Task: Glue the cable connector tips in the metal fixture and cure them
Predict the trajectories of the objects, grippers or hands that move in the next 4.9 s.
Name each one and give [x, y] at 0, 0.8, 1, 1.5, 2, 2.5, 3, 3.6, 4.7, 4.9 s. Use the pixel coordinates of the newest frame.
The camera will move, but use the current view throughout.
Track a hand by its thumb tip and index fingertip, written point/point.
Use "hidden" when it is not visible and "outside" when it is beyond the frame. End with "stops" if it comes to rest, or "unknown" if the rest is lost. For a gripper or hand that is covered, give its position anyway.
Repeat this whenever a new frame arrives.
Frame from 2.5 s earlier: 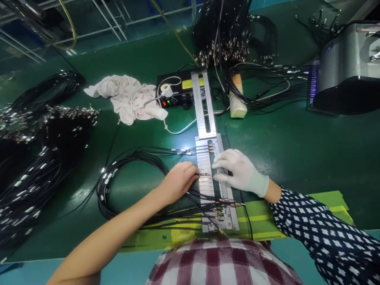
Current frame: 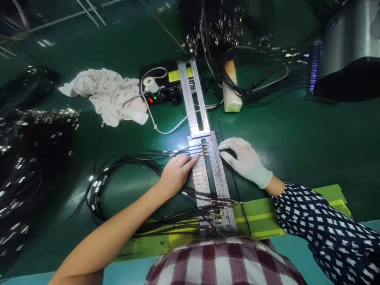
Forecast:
looped bundle of black cables: [140, 160] [130, 204] [135, 190] [123, 167] [125, 160] [130, 157] [134, 155] [129, 160] stops
left hand: [190, 164]/[198, 156] [136, 206]/[125, 206] [147, 195]/[144, 188] [176, 188]/[177, 189] [187, 185]/[187, 188] [188, 162]/[199, 159] [193, 164]/[200, 159] [193, 169]/[201, 160] [187, 172]/[192, 169] [184, 171]/[196, 164]

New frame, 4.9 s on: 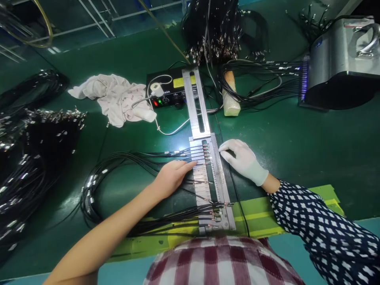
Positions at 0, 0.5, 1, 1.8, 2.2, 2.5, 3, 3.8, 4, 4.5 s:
looped bundle of black cables: [134, 158] [138, 156] [134, 160] [138, 157] [139, 156] [136, 158] [135, 160] [143, 156] [141, 157] [135, 160]
left hand: [186, 170]/[196, 163] [191, 168]/[198, 165] [188, 178]/[194, 171] [185, 171]/[195, 167] [186, 173]/[198, 167] [185, 177]/[195, 170] [189, 179]/[194, 178] [197, 175]/[207, 170] [192, 176]/[203, 170] [187, 193]/[191, 188]
right hand: [223, 151]/[220, 153] [222, 151]/[220, 154] [223, 155]/[220, 156] [224, 155]/[221, 158] [223, 154]/[221, 157] [224, 155]/[221, 158] [224, 156]/[222, 159] [224, 156]/[221, 159] [224, 155]/[221, 158] [224, 160]/[222, 162]

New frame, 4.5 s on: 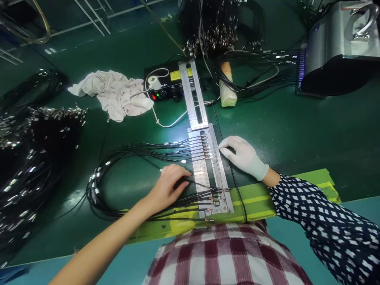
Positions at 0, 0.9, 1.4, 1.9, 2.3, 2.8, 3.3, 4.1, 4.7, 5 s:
looped bundle of black cables: [137, 150] [141, 148] [140, 148] [137, 152] [130, 148] [132, 149] [134, 146] [143, 143] stops
left hand: [187, 181]/[191, 177] [186, 168]/[197, 162] [186, 173]/[195, 164] [176, 218]/[174, 205] [158, 212]/[159, 204] [149, 197]/[156, 193] [180, 180]/[185, 174] [190, 173]/[199, 168] stops

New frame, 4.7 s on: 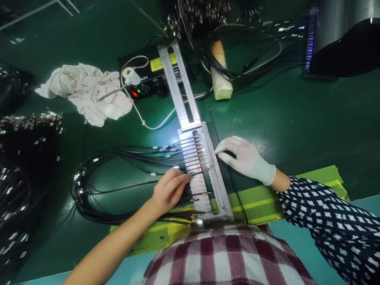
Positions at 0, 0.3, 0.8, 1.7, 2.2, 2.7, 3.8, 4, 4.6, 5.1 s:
looped bundle of black cables: [126, 155] [126, 155] [127, 154] [127, 154] [124, 158] [120, 157] [121, 159] [118, 159] [120, 158] [124, 156]
left hand: [184, 181]/[191, 177] [184, 180]/[191, 177] [183, 184]/[192, 177] [181, 182]/[191, 174] [185, 197]/[188, 189] [178, 188]/[194, 178] [173, 202]/[176, 201] [176, 194]/[182, 188] [188, 188]/[198, 180] [189, 189]/[198, 182]

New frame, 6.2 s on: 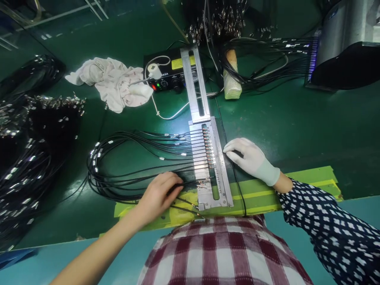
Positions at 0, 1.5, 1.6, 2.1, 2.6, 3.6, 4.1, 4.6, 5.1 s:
left hand: [178, 186]/[180, 184] [193, 178]/[204, 171] [193, 178]/[203, 172] [196, 180]/[205, 172] [193, 196]/[198, 192] [192, 184]/[203, 175] [192, 194]/[199, 186] [188, 193]/[191, 195] [199, 185]/[203, 185]
right hand: [228, 151]/[225, 154] [227, 151]/[224, 153] [227, 151]/[224, 153] [227, 150]/[223, 152] [230, 159]/[226, 162] [229, 158]/[225, 160] [230, 161]/[226, 163] stops

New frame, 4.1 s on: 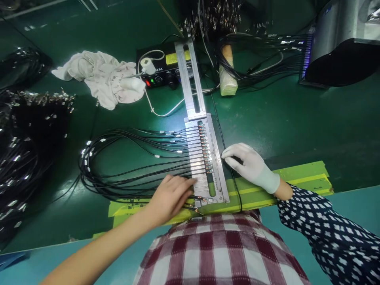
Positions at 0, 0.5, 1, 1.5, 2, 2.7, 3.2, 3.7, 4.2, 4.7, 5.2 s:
looped bundle of black cables: [133, 136] [133, 136] [135, 136] [137, 135] [137, 134] [135, 136] [135, 136] [136, 135] [132, 136] [125, 132] [127, 133]
slotted metal fixture with hinged lid: [198, 123] [198, 123] [198, 123] [198, 123] [198, 123] [198, 123] [198, 123] [198, 123] [198, 124] [193, 110] [191, 109]
left hand: [188, 191]/[196, 183] [185, 190]/[187, 191] [195, 181]/[199, 181] [197, 185]/[203, 179] [191, 188]/[201, 177] [189, 199]/[194, 195] [187, 190]/[197, 183] [189, 189]/[201, 182] [204, 205]/[203, 193] [198, 184]/[197, 179] [174, 200]/[175, 205]
right hand: [226, 157]/[222, 159] [226, 158]/[222, 161] [225, 158]/[222, 161] [225, 158]/[222, 160] [225, 157]/[222, 159] [225, 157]/[223, 160] [225, 156]/[222, 160] [225, 156]/[222, 160] [214, 169]/[211, 152] [209, 149]/[205, 138] [219, 151]/[217, 136]

